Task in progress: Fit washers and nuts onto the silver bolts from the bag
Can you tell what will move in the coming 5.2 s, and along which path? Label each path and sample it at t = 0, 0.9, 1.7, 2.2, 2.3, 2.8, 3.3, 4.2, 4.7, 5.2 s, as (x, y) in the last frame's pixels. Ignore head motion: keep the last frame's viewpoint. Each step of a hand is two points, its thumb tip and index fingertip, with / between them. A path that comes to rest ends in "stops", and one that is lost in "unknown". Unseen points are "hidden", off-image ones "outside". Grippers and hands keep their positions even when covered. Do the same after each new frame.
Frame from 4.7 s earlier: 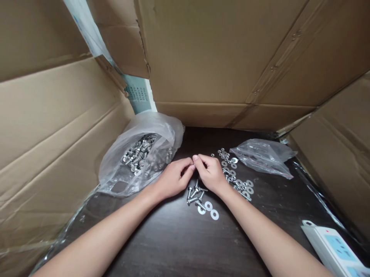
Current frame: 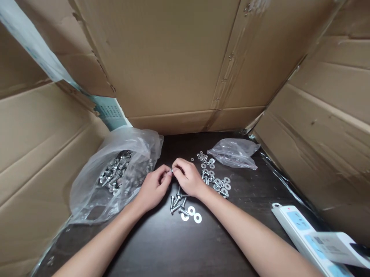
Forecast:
left hand: (173, 172)/(172, 179) (173, 173)/(174, 177) (170, 171)/(170, 178) (169, 174)/(169, 178) (169, 174)/(169, 177) (170, 173)/(171, 177) (171, 170)/(172, 182) (167, 169)/(166, 184) (169, 170)/(166, 183) (172, 173)/(169, 183)

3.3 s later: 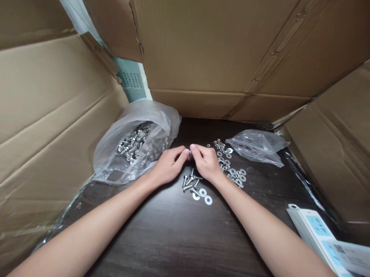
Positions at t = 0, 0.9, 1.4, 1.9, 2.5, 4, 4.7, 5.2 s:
left hand: (190, 150)/(187, 161) (185, 148)/(181, 162) (186, 149)/(181, 162) (189, 153)/(185, 162) (192, 161)/(190, 163) (188, 153)/(188, 157) stops
right hand: (192, 146)/(195, 159) (189, 152)/(189, 149) (188, 151)/(189, 158) (190, 148)/(190, 155) (192, 146)/(190, 149) (192, 144)/(193, 158) stops

